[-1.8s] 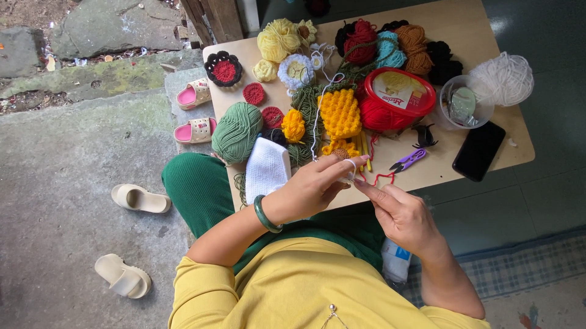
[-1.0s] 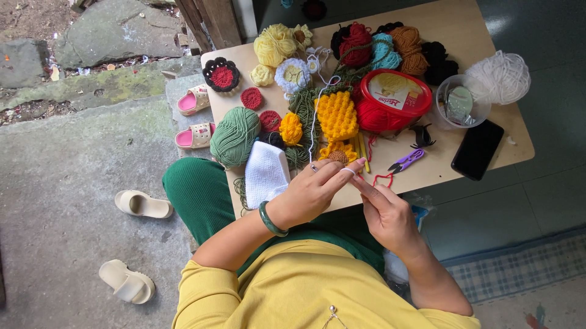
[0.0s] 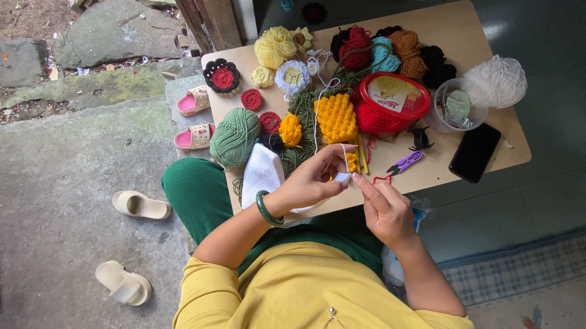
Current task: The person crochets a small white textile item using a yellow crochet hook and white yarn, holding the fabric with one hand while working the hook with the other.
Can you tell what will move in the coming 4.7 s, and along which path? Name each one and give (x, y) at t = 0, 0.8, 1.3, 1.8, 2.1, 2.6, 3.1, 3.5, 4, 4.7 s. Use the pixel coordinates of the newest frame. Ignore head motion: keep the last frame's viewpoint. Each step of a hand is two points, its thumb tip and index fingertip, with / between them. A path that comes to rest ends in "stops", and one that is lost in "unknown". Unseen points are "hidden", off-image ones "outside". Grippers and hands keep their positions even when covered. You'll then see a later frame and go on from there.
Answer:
yellow crochet hook: (357, 182) (361, 184) (375, 190) (383, 200) (382, 198) (370, 191) hidden hidden hidden (365, 185)
left hand: (347, 187)/(354, 148) (354, 187)/(362, 151) (349, 187)/(364, 151) (347, 191)/(369, 170) (347, 188)/(369, 168) (360, 197)/(369, 158) (354, 182)/(365, 166) (349, 180)/(368, 167) (349, 177)/(369, 165) (358, 189)/(361, 148)
right hand: (366, 191)/(354, 176) (366, 188)/(370, 171) (372, 195)/(388, 174) (381, 204)/(389, 174) (380, 203)/(388, 173) (372, 197)/(360, 179) (377, 202)/(359, 185) (377, 204)/(358, 188) (374, 201)/(357, 183) (369, 192)/(372, 173)

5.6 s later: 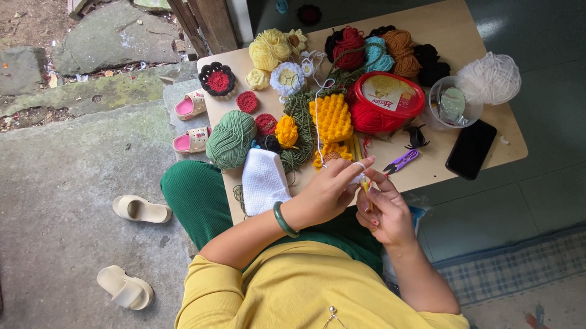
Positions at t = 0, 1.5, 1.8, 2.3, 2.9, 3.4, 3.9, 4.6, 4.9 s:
yellow crochet hook: (365, 186) (369, 193) (383, 182) (361, 194) (378, 160) (409, 188) (398, 180) (390, 184) (387, 186)
white crocheted fabric piece: (266, 180) (264, 181) (265, 176) (297, 223) (282, 226) (309, 216) (313, 215) (310, 200) (308, 194)
left hand: (355, 185)/(369, 165) (359, 198)/(366, 165) (365, 190)/(378, 143) (352, 194)/(356, 147) (360, 175)/(358, 123) (392, 185)/(405, 146) (389, 182)/(404, 155) (376, 178)/(397, 167) (371, 177)/(389, 164)
right hand: (372, 190)/(367, 169) (372, 200)/(362, 182) (383, 190)/(376, 171) (393, 209)/(377, 188) (384, 168)/(377, 147) (411, 190)/(400, 174) (421, 199)/(401, 179) (401, 196)/(387, 175) (391, 197)/(384, 175)

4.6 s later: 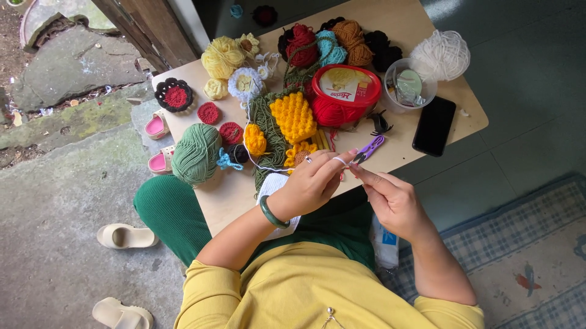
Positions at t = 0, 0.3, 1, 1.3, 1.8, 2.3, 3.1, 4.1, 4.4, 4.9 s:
yellow crochet hook: (354, 174) (351, 176) (348, 175) (347, 170) (356, 185) (361, 183) (363, 190) (352, 179) (348, 175) (352, 182)
white crocheted fabric piece: (277, 203) (273, 197) (281, 216) (281, 218) (275, 212) (282, 216) (283, 214) (270, 196) (270, 194) (278, 219)
left hand: (340, 170)/(354, 157) (334, 170)/(345, 155) (340, 179)/(340, 138) (335, 179)/(344, 141) (344, 183)/(356, 156) (337, 180)/(346, 145) (342, 190)/(359, 165) (339, 180)/(352, 168) (341, 178)/(350, 161) (341, 185)/(343, 151)
right hand: (365, 185)/(348, 166) (357, 186)/(347, 166) (352, 180)/(346, 166) (363, 181)/(346, 168) (361, 190)/(350, 168) (360, 187)/(366, 162) (370, 196)/(361, 173) (367, 198)/(347, 181) (361, 193)/(347, 177) (355, 188)/(356, 170)

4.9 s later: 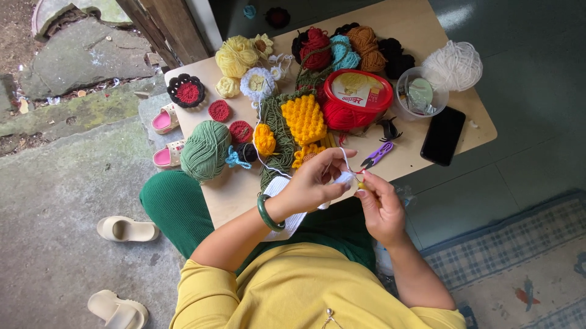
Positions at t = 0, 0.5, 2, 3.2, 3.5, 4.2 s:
yellow crochet hook: (362, 186) (365, 184) (378, 201) (366, 192) (369, 192) (360, 184)
left hand: (351, 188)/(354, 154) (347, 186)/(357, 159) (339, 188)/(356, 180) (357, 200)/(366, 163) (355, 198)/(365, 163) (350, 186)/(363, 162)
right hand: (364, 192)/(366, 174) (376, 196)/(367, 185) (376, 206)/(378, 179) (368, 199)/(359, 183) (373, 198)/(362, 185) (382, 202)/(363, 184)

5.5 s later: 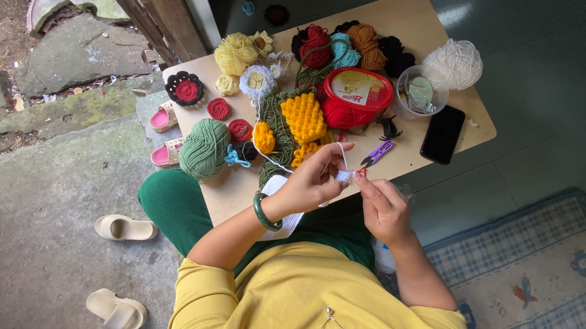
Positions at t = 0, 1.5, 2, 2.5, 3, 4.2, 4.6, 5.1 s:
yellow crochet hook: (354, 174) (367, 184) (378, 193) (377, 200) (379, 198) hidden (363, 194) (361, 188)
white crocheted fabric piece: (286, 219) (278, 195) (285, 218) (284, 216) (284, 216) (277, 192) (277, 193) (279, 200)
left hand: (347, 185)/(351, 146) (357, 187)/(364, 147) (342, 186)/(357, 152) (336, 186)/(358, 165) (337, 186)/(358, 166) (343, 186)/(362, 168) (346, 185)/(364, 165) (350, 189)/(357, 147)
right hand: (364, 189)/(355, 174) (372, 190)/(376, 165) (374, 196)/(390, 171) (377, 205)/(384, 173) (378, 203)/(386, 173) (368, 202)/(350, 185) (369, 200)/(356, 183) (361, 192)/(358, 178)

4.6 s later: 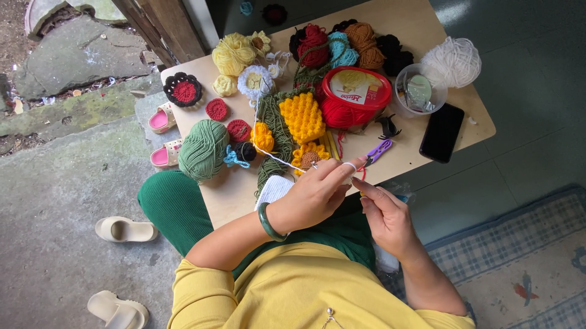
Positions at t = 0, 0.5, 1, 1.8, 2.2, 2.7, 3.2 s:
yellow crochet hook: (362, 193) (359, 186) (363, 182) (373, 190) (371, 201) stops
white crocheted fabric piece: (276, 192) (278, 199) (284, 218) stops
left hand: (344, 183)/(362, 163) (349, 188)/(355, 146) (345, 186)/(356, 150) (341, 187)/(355, 154) (333, 188)/(354, 174) (334, 191)/(358, 176) (344, 198)/(359, 176)
right hand: (368, 199)/(354, 182) (360, 191)/(356, 176) (376, 197)/(364, 183) (369, 193)/(386, 170) (370, 205)/(379, 176) (375, 209)/(382, 175) (379, 208)/(380, 175)

